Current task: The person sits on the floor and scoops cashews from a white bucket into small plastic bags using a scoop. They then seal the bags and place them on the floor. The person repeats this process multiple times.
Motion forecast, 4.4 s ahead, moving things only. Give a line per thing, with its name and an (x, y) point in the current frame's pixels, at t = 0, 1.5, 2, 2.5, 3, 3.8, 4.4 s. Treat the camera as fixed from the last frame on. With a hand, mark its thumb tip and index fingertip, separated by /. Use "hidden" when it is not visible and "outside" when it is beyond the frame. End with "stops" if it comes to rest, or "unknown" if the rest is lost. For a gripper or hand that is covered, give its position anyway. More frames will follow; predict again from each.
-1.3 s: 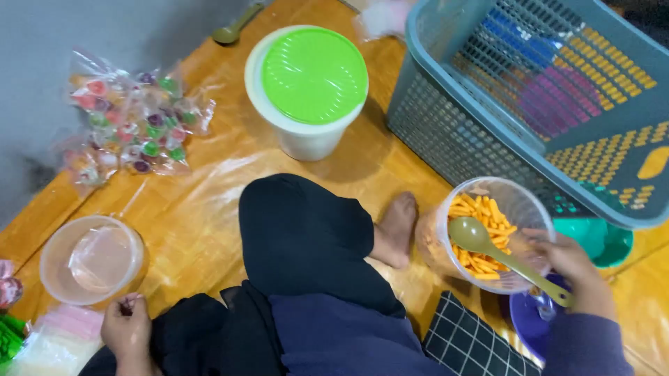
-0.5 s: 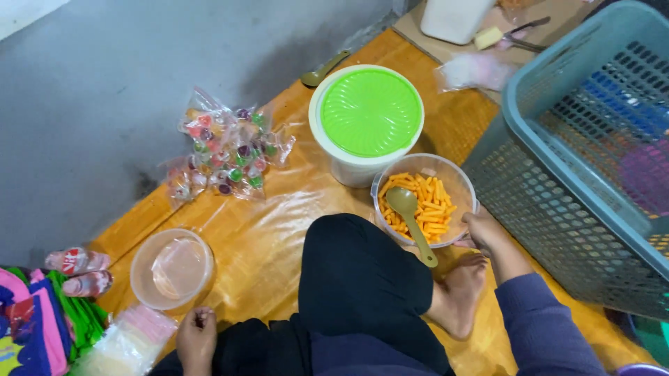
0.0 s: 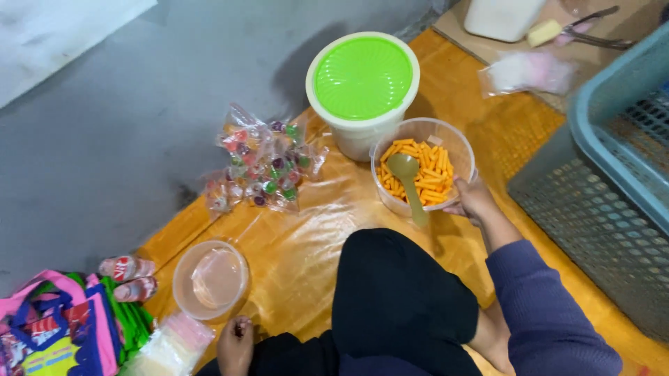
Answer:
clear jar of orange snack sticks: (422, 169) (417, 169) (438, 158) (395, 102) stops
round green lid: (363, 78) (420, 155) (447, 141) (394, 83) stops
white bucket of cashews: (363, 104) (363, 104) (343, 106) (302, 199) (268, 317) (256, 341) (285, 315)
round white lid: (362, 82) (362, 82) (340, 95) (302, 199) (278, 317) (294, 327) (402, 277)
left hand: (247, 324)/(248, 322) (330, 143)/(311, 136) (313, 131)/(304, 134) (257, 234)/(250, 227) (229, 342)/(226, 321) (232, 292)/(253, 274) (252, 295)/(260, 282)
right hand: (456, 176)/(461, 171) (397, 207)/(398, 191) (429, 189)/(426, 178) (378, 124)/(376, 121) (216, 283)/(223, 271) (214, 295)/(229, 286) (372, 255)/(396, 244)

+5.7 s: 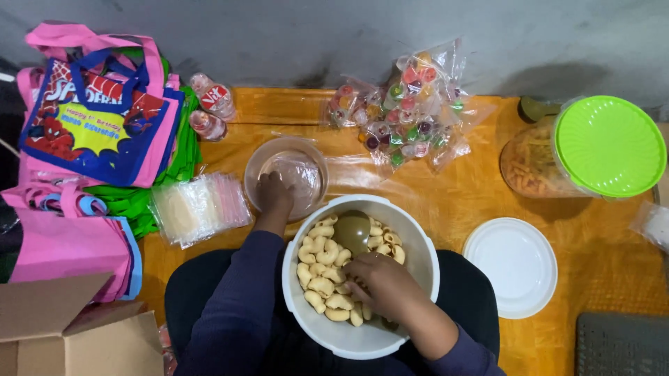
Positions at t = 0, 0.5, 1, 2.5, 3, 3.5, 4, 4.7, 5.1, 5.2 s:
open cardboard box: (73, 334) (73, 334) (73, 334) (73, 334) outside (59, 369) stops
pair of small water bottles: hidden hidden hidden hidden (171, 341) (171, 341) (157, 313) (238, 97) stops
left hand: (292, 185)/(276, 177) (283, 176)/(287, 171) (290, 175)/(291, 178) (285, 178)/(261, 153) outside outside (178, 328)/(176, 306) (238, 115)/(256, 95) (253, 103)/(257, 88) (234, 125)/(257, 88)
right hand: (348, 284)/(343, 275) (347, 285)/(346, 276) (347, 284)/(348, 279) (350, 285)/(349, 267) (377, 257)/(368, 246) (373, 250)/(373, 247) (371, 251)/(368, 243) (370, 255)/(366, 249) (373, 265)/(368, 254) (373, 265)/(368, 253)

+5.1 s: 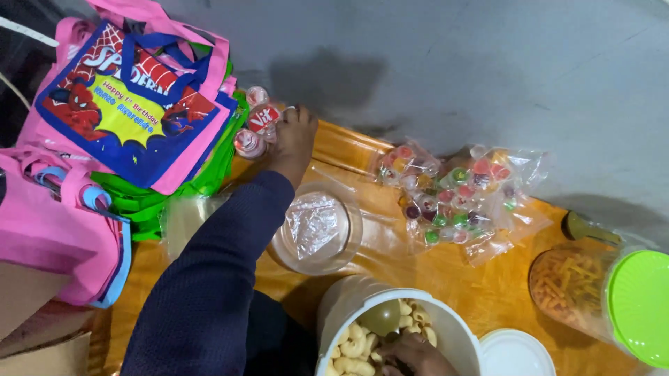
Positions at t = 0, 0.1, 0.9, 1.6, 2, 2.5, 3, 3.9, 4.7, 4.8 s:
pair of small water bottles: (292, 123) (289, 124) (282, 135) stops
pair of small water bottles: outside outside outside outside outside (309, 139) (319, 136) (313, 146) stops
small water bottle with red label: outside outside outside outside outside hidden hidden outside (138, 258) (209, 207)
left hand: (299, 133)/(308, 119) (272, 149)/(308, 118) outside outside outside (304, 153)/(291, 132) (332, 135)/(312, 104) outside (178, 265)/(113, 216) (238, 216)/(189, 173)
right hand: (382, 370)/(378, 350) (382, 370)/(379, 351) (379, 356)/(376, 343) (385, 367)/(381, 352) (383, 363)/(380, 346) (384, 366)/(377, 354) (384, 373)/(377, 352) stops

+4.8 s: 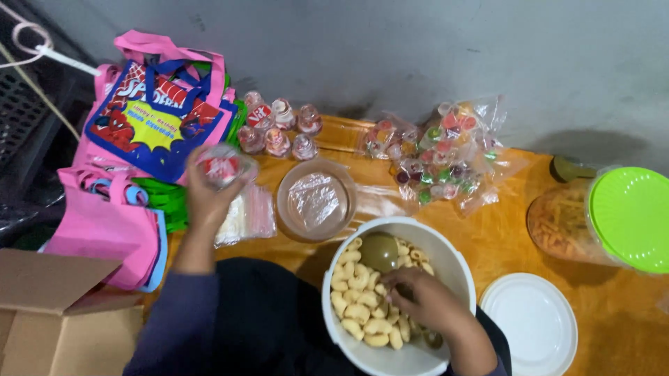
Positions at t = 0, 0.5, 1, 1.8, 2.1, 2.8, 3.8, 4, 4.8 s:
white bucket of cashews: (398, 297) (398, 297) (398, 297) (391, 283) (389, 289) (385, 289) (396, 304) stops
olive plastic scoop: (392, 275) (392, 275) (392, 275) (403, 282) (399, 289) (389, 287) (396, 288) stops
small water bottle with red label: (223, 168) (291, 120) stops
left hand: (246, 178)/(205, 147) (304, 133)/(280, 107) (273, 160)/(265, 161) (312, 262)/(312, 233) (346, 281)/(338, 237) (334, 287)/(334, 234) (281, 209)/(280, 197) (255, 193)/(249, 186) (306, 199)/(310, 192)
right hand: (390, 293)/(380, 285) (387, 298)/(380, 284) (389, 297)/(381, 283) (412, 311)/(418, 304) (413, 308)/(417, 306) (400, 323)/(407, 305) (407, 304)/(409, 296) (408, 302)/(407, 295) (404, 296)/(407, 295)

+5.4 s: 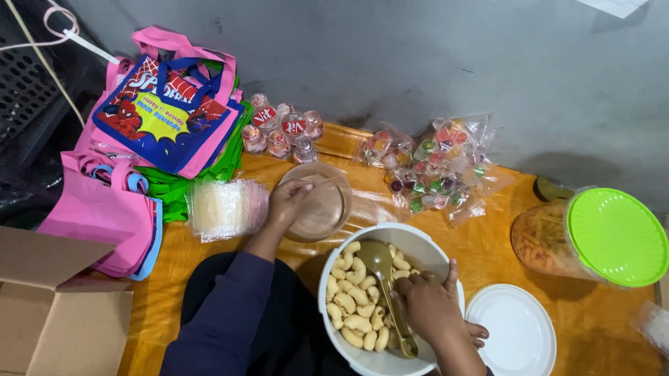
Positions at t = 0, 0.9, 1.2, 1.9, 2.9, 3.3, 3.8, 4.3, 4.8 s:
olive plastic scoop: (387, 287) (387, 287) (387, 287) (387, 287) (387, 287) (379, 287) (370, 281) (410, 268) (429, 273)
small clear plastic bag: (317, 188) (322, 227) (363, 302) (371, 321) (311, 295) (317, 245) (318, 237) (319, 240) (297, 275)
left hand: (310, 187)/(311, 185) (332, 232)/(324, 231) (376, 314)/(377, 289) (365, 303)/(343, 297) (328, 316)/(334, 273) (338, 260)/(327, 223) (336, 251)/(326, 214) (338, 256)/(331, 217) (320, 298)/(293, 215)
right hand: (394, 293)/(401, 294) (375, 297)/(392, 260) (376, 302)/(372, 305) (411, 323)/(407, 322) (412, 328)/(392, 311) (391, 334)/(373, 320) (373, 320)/(359, 302) (422, 270)/(412, 263) (462, 264)/(443, 261)

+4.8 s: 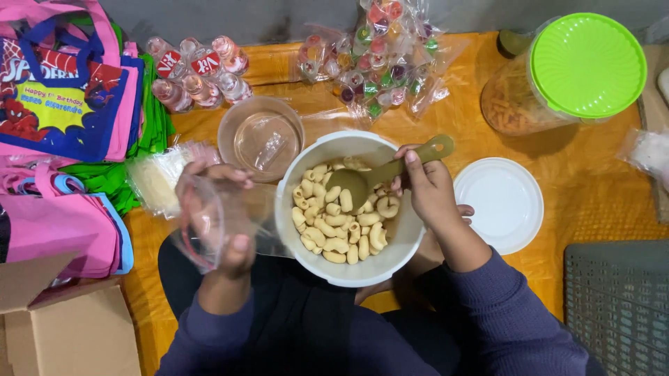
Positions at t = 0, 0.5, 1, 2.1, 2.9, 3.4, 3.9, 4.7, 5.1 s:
olive plastic scoop: (385, 173) (422, 168) (459, 154) (366, 191) (373, 201) (395, 208) (425, 211) (385, 223) (454, 196)
small clear plastic bag: (214, 221) (326, 206) (327, 200) (294, 200) (289, 198) (289, 201) (317, 201) (299, 201) (318, 208)
left hand: (253, 236)/(197, 160) (342, 220)/(322, 169) (339, 212)/(326, 174) (311, 189)/(295, 165) (317, 203)/(278, 162) (317, 209)/(278, 165) (341, 216)/(308, 168) (327, 211)/(293, 166) (341, 223)/(316, 174)
right hand: (414, 153)/(396, 156) (467, 137)/(443, 145) (515, 117)/(484, 130) (380, 180)/(367, 180) (392, 188)/(377, 190) (437, 189)/(422, 191) (474, 252)/(448, 224) (411, 201)/(397, 204) (507, 205)/(486, 195)

